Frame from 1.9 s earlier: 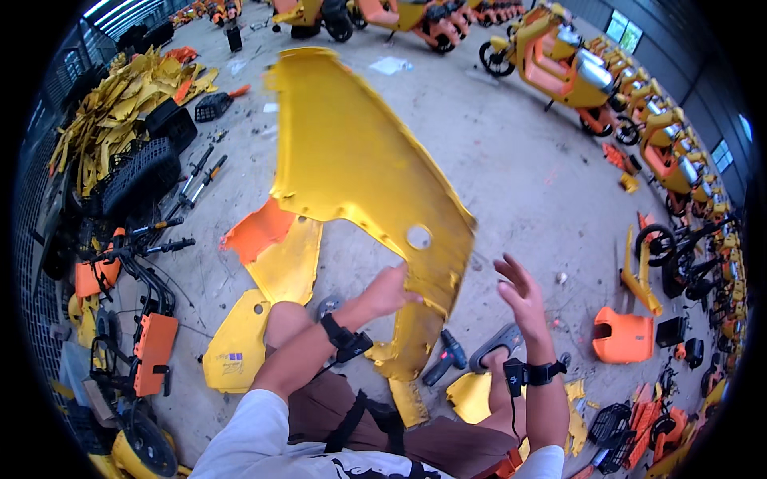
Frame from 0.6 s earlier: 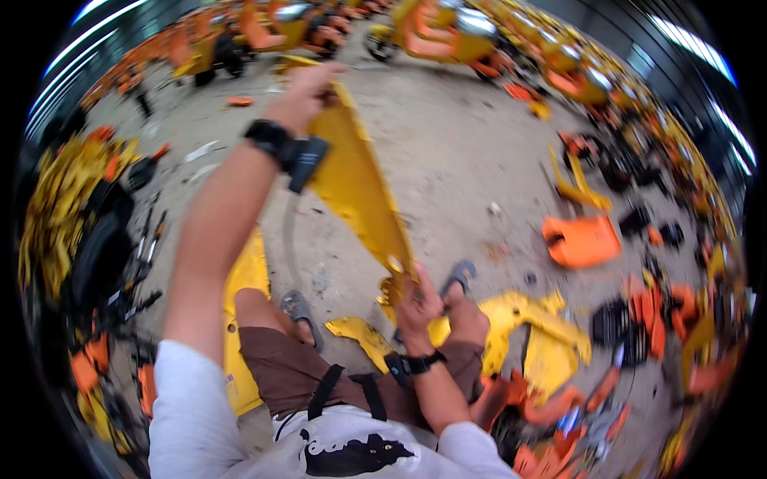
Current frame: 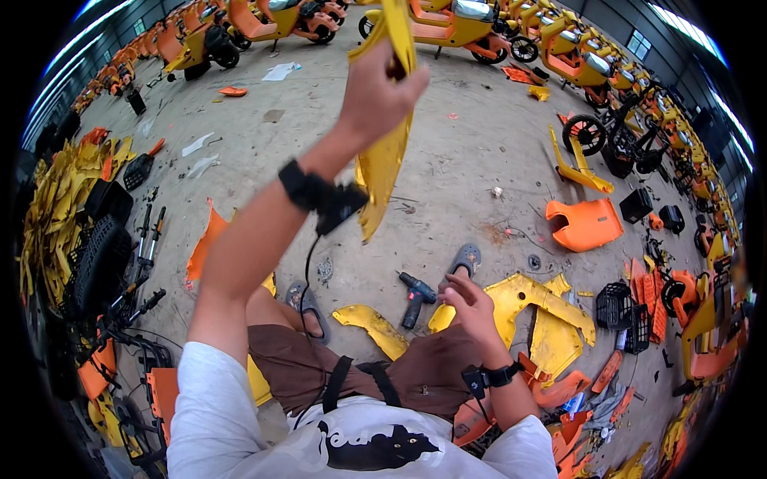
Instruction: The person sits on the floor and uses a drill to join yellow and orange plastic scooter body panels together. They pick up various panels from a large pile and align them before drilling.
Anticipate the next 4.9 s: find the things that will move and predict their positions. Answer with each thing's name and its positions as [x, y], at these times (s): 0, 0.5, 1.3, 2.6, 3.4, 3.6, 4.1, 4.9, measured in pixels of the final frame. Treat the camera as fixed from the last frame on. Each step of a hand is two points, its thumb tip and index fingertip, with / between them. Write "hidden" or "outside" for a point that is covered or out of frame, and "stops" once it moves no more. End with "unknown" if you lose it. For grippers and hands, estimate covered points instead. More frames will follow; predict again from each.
yellow side panel with long arm: [386, 132] [388, 244] [401, 246] [399, 262] [379, 227] [397, 223] [402, 223] [454, 216]
orange panel with attached yellow side: [209, 249] [209, 249] [209, 249] [224, 206] [209, 142] [212, 147] [188, 113] [299, 112]
left hand: [426, 72]/[409, 70] [406, 310]/[404, 304] [144, 156]/[143, 152] [221, 237]/[226, 234] [223, 216]/[216, 196] [260, 235]/[252, 210] [301, 208]/[290, 173] [366, 208]/[360, 168]
right hand: [449, 292]/[450, 277] [431, 254]/[417, 265] [440, 237]/[437, 237] [428, 277]/[433, 267] [412, 259]/[418, 249] [423, 278]/[438, 264] [409, 268]/[427, 251] [443, 280]/[456, 268]

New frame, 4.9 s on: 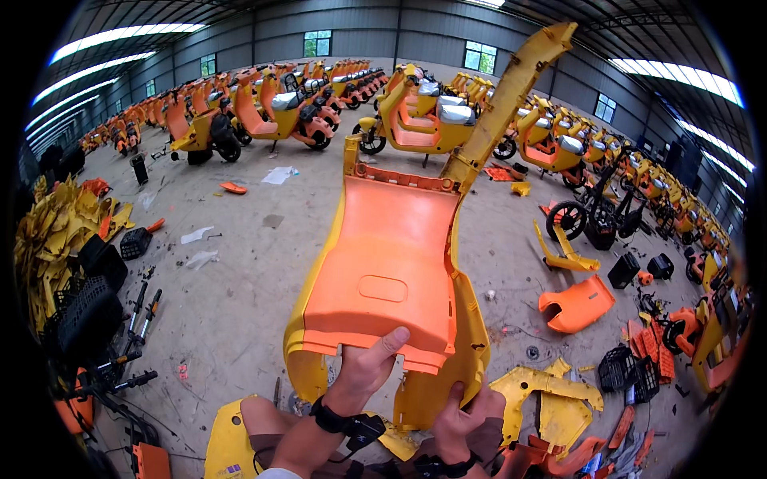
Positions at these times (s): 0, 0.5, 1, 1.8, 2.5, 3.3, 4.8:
yellow side panel with long arm: [467, 329] [442, 335] [433, 347] [422, 332] [433, 347] [359, 378] [298, 284]
orange panel with attached yellow side: [383, 269] [371, 310] [368, 322] [366, 315] [375, 316] [388, 307] [393, 267]
left hand: [401, 332]/[392, 297] [387, 366]/[384, 339] [383, 373]/[382, 347] [393, 383]/[391, 352] [397, 382]/[395, 349] [415, 376]/[422, 366] [350, 345]/[355, 328]
right hand: [462, 383]/[472, 372] [449, 398]/[462, 372] [441, 408]/[449, 377] [415, 388]/[432, 341] [425, 397]/[441, 351] [454, 351]/[418, 352] unknown

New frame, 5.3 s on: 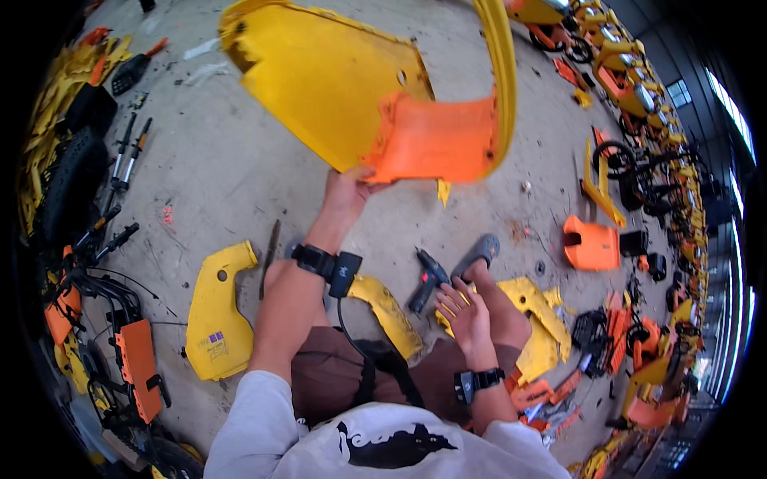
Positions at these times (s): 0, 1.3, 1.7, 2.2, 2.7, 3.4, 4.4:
yellow side panel with long arm: [324, 84] [270, 102] [290, 106] [287, 115] [288, 115] [285, 107] [331, 63]
orange panel with attached yellow side: [449, 132] [338, 83] [345, 103] [348, 101] [346, 96] [369, 89] [455, 114]
left hand: [370, 166]/[373, 146] [301, 148]/[291, 125] [315, 144]/[310, 125] [316, 145]/[310, 127] [312, 145]/[304, 134] [316, 149]/[317, 137] [361, 169]/[355, 151]
right hand: [472, 290]/[455, 280] [375, 308]/[376, 303] [382, 317]/[382, 315] [393, 304]/[394, 304] [389, 266]/[392, 269] [402, 272]/[399, 277] [419, 185]/[418, 176]

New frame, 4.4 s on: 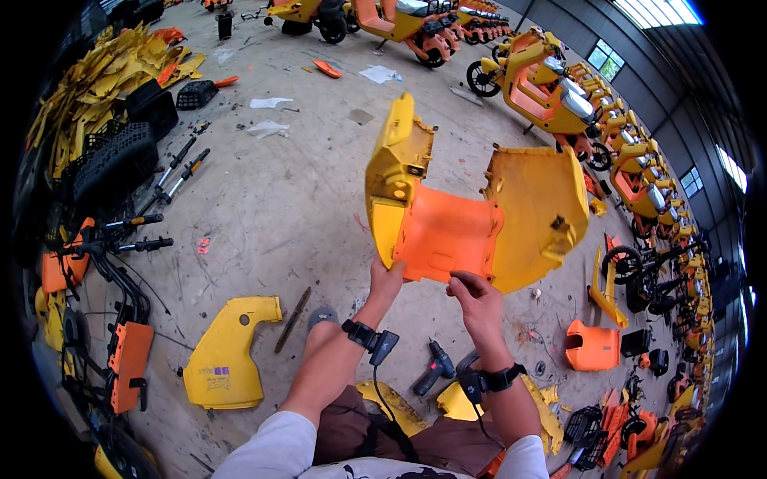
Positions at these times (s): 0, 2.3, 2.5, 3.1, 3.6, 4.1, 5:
yellow side panel with long arm: [395, 168] [433, 191] [429, 189] [418, 179] [406, 160] [451, 240] [434, 210]
orange panel with attached yellow side: [485, 228] [528, 287] [527, 285] [525, 275] [476, 261] [416, 151] [399, 160]
left hand: [404, 262]/[400, 246] [416, 262]/[412, 259] [415, 262]/[411, 261] [410, 257]/[406, 253] [407, 247]/[400, 240] [366, 227]/[360, 219] [361, 225]/[352, 217]
right hand: [453, 282]/[452, 275] [456, 198]/[458, 207] [454, 197]/[457, 207] [450, 194]/[446, 200] [416, 359]/[412, 347] [434, 351]/[432, 351] [446, 340]/[446, 344]

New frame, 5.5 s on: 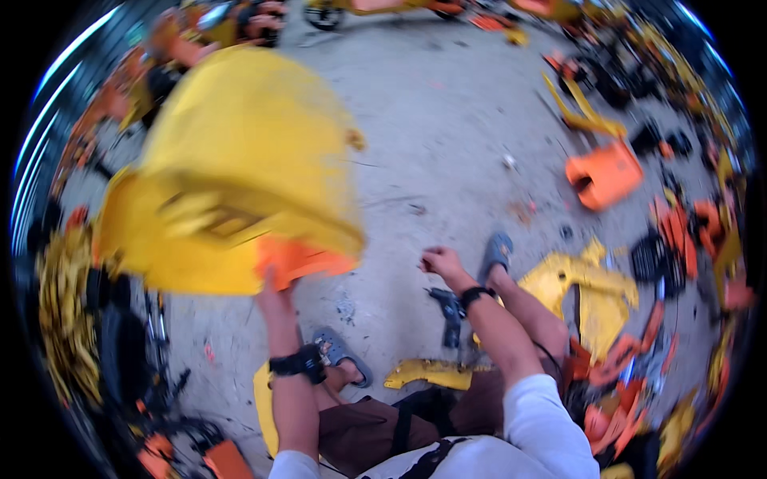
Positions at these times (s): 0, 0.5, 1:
yellow side panel with long arm: [174, 257] [231, 200] [253, 170]
orange panel with attached yellow side: [264, 168] [348, 183] [346, 184]
left hand: [266, 268]/[262, 258] [289, 265]/[288, 257] [301, 263]/[296, 253]
right hand: [421, 254]/[419, 257] [299, 305]/[299, 297] [287, 269]/[288, 264]

